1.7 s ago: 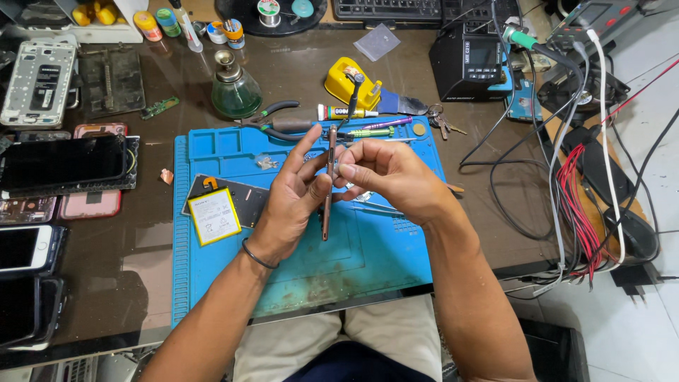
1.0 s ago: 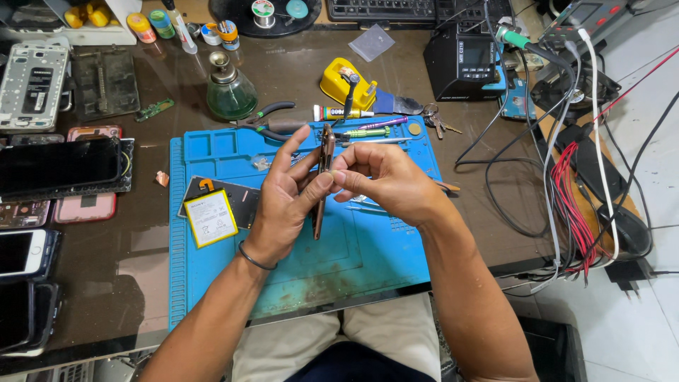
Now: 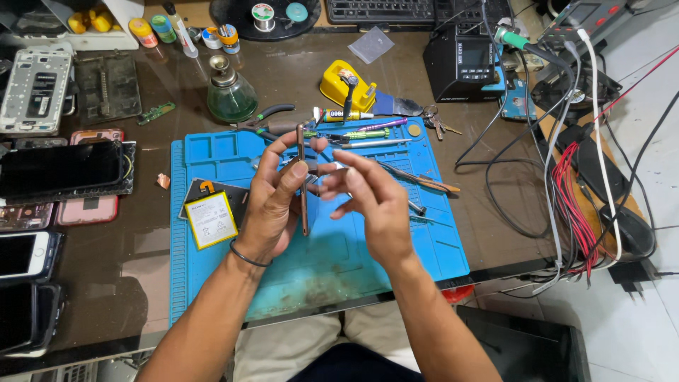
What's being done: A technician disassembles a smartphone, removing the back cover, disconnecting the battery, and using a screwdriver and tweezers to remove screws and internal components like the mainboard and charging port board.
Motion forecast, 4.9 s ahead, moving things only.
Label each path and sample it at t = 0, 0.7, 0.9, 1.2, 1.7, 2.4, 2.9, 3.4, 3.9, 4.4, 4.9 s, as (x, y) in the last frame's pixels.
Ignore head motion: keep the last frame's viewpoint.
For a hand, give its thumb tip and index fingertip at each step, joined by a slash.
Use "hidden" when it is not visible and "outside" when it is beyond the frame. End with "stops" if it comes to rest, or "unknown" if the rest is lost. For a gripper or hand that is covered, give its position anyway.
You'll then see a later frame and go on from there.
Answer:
rose-gold smartphone with open back: (302, 180) (309, 178) (313, 177) (307, 173) (290, 167) (287, 165) (292, 166) stops
left hand: (303, 163)/(301, 132) (295, 171)/(302, 138) (298, 167)/(309, 131) (289, 161)/(304, 129) (258, 154)/(297, 131) (250, 155)/(300, 126) (258, 156)/(301, 128) (264, 158)/(308, 132) stops
right hand: (349, 172)/(337, 151) (330, 196)/(307, 157) (329, 200)/(312, 158) (340, 191)/(331, 149) (364, 82)/(364, 79) (369, 77)/(365, 88) (378, 95)/(376, 105) (384, 101)/(377, 105) (379, 101)/(379, 101) (380, 104)/(377, 102) (373, 97)/(371, 103)

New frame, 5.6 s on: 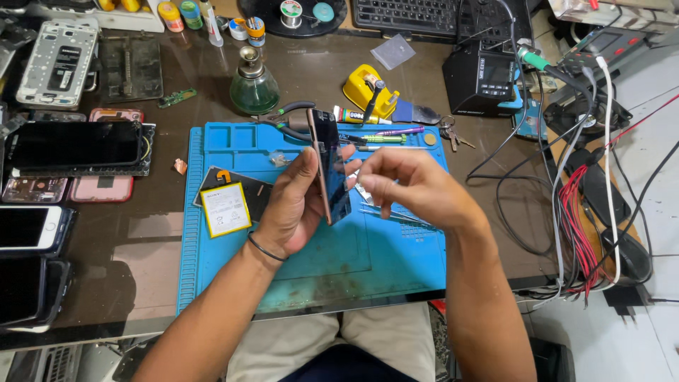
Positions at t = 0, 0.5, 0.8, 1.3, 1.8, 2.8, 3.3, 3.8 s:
rose-gold smartphone with open back: (330, 166) (331, 173) (334, 174) (335, 173) (334, 173) (330, 178) (312, 166) (328, 170)
small piece of clear tape: (353, 179) (341, 192) (339, 196) (338, 202) (336, 203) (332, 203) (327, 199) (322, 194)
left hand: (312, 153)/(335, 145) (327, 159)/(327, 140) (330, 160)/(326, 138) (339, 167)/(317, 134) (340, 168)/(313, 130) (333, 170)/(313, 130) (308, 157)/(294, 129) (297, 151)/(332, 145)
right hand: (361, 182)/(357, 184) (342, 204)/(345, 204) (337, 206)/(342, 206) (338, 208)/(345, 206) (335, 213)/(343, 211) (344, 198)/(349, 195) (319, 222)/(329, 181) (317, 232)/(359, 178)

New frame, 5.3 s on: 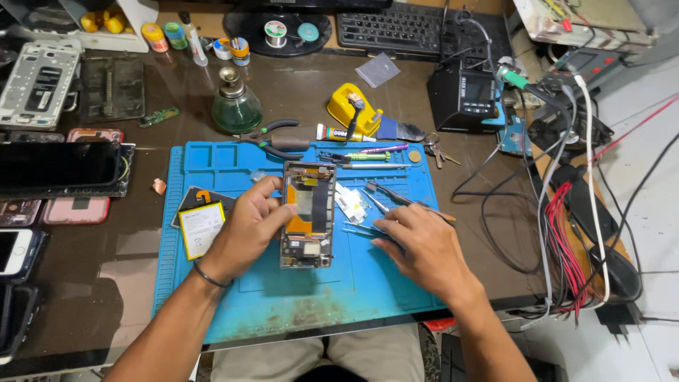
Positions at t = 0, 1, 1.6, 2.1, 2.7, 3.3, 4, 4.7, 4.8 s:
rose-gold smartphone with open back: (308, 214) (339, 217) (333, 223) (335, 231) (335, 231) (333, 229) (333, 229) (335, 234) (336, 236)
thin metal tweezers: (371, 233) (369, 172) hidden hidden (372, 156) stops
left hand: (294, 208)/(302, 193) (320, 178)/(333, 189) (317, 177)/(329, 189) (324, 188)/(336, 197) (325, 190)/(336, 197) (324, 191)/(333, 196) (326, 188)/(334, 194) (328, 199)/(329, 203) (328, 203)/(330, 208)
right hand: (377, 238)/(377, 226) (384, 176)/(379, 160) (354, 201)/(347, 183) (342, 208)/(338, 192) (341, 210)/(330, 198) (348, 209)/(341, 189) (347, 195)/(351, 200) (342, 202)/(342, 207) (343, 203)/(342, 207)

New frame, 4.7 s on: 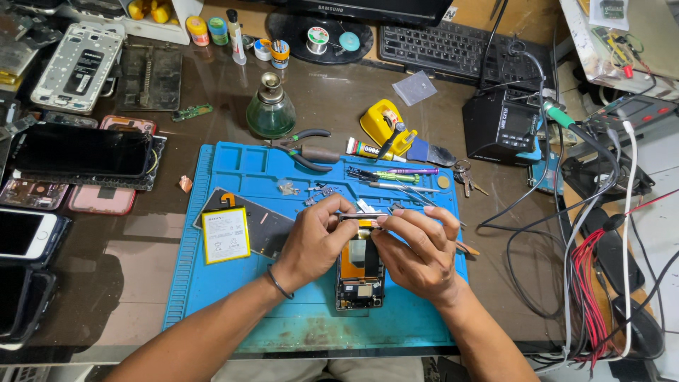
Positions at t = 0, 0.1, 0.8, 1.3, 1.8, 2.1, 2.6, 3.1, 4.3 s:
rose-gold smartphone with open back: (361, 261) (362, 263) (372, 265) (372, 269) (381, 236) (381, 234) (375, 247) (376, 252) (370, 252)
left hand: (356, 222)/(356, 226) (356, 226)/(357, 232) (359, 223)/(367, 231) (356, 219)/(369, 226) (356, 206)/(366, 197) (357, 204)/(367, 196) (355, 211)/(366, 204) (354, 213)/(365, 205) (349, 215)/(366, 206)
right hand: (373, 231)/(373, 236) (374, 231)/(373, 236) (384, 233)/(381, 234) (370, 250)/(366, 241) (375, 241)/(362, 214) (374, 245)/(362, 211) (355, 254)/(347, 229) (364, 238)/(356, 220) (382, 219)/(379, 215)

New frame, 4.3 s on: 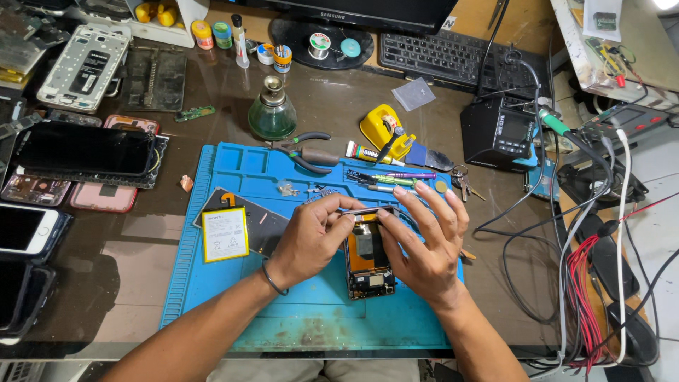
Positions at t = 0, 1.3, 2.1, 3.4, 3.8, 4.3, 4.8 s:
left hand: (348, 216)/(365, 207) (346, 218)/(359, 206) (345, 218)/(355, 208) (342, 213)/(348, 208) (343, 214)/(352, 211) (346, 217)/(354, 212) (341, 212)/(352, 206)
right hand: (380, 220)/(378, 215) (391, 231)/(384, 225) (377, 222)/(375, 219) (371, 229)/(359, 215) (374, 221)/(374, 217) (374, 216)/(372, 219) (374, 215)/(367, 211)

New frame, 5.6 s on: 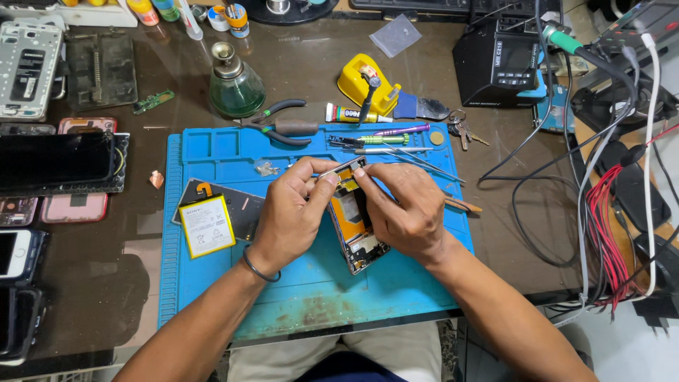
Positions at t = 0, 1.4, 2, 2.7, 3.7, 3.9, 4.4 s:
rose-gold smartphone with open back: (355, 216) (352, 219) (361, 190) (347, 188) stops
left hand: (331, 176)/(345, 170) (328, 173)/(343, 168) (325, 174)/(330, 149) (339, 184)/(340, 170) (345, 188)/(343, 178) stops
right hand: (367, 182)/(354, 176) (373, 184)/(354, 172) (369, 203)/(360, 169) (366, 198)/(356, 179) (381, 199)/(352, 203) stops

